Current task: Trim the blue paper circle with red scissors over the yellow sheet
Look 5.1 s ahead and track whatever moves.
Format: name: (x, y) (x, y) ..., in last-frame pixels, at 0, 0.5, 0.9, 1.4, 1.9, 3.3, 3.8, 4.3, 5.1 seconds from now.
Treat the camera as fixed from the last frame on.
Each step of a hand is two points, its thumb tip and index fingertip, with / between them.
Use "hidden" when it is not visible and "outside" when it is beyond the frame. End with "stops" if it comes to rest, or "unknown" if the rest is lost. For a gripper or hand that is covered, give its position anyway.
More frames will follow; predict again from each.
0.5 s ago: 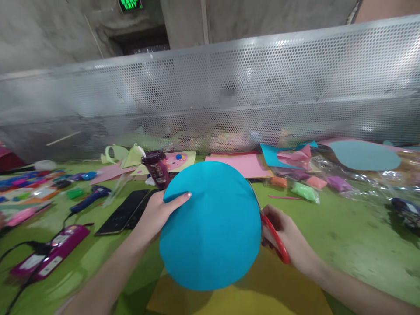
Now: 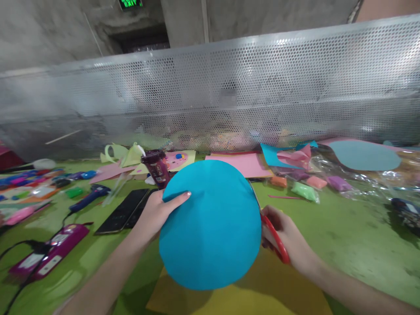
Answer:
blue paper circle: (211, 225) (211, 226) (211, 225) (210, 226) (211, 226) (210, 216) (213, 226) stops
red scissors: (269, 227) (270, 229) (269, 229) (269, 229) (271, 227) (268, 208) (267, 210) (274, 201) (271, 213)
left hand: (188, 192)/(191, 185) (190, 192)/(191, 187) (189, 192)/(191, 187) (189, 193)/(190, 186) (190, 193)/(191, 186) (193, 194)/(192, 186) (199, 207)/(200, 193) (202, 209)/(203, 194) (200, 202)/(202, 191)
right hand: (256, 226)/(263, 226) (256, 227)/(264, 227) (255, 228)/(263, 228) (255, 227)/(264, 229) (258, 223)/(266, 227) (260, 208)/(267, 211) (265, 206)/(270, 208) (271, 197)/(275, 197) (262, 209)/(267, 209)

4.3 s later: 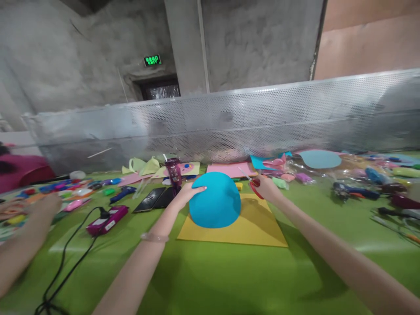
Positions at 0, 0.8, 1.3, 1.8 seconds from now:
red scissors: (254, 186) (251, 191) (252, 195) (252, 195)
right hand: (251, 184)/(254, 184) (245, 189)/(248, 189) (244, 192)/(251, 193) (243, 194)/(249, 195)

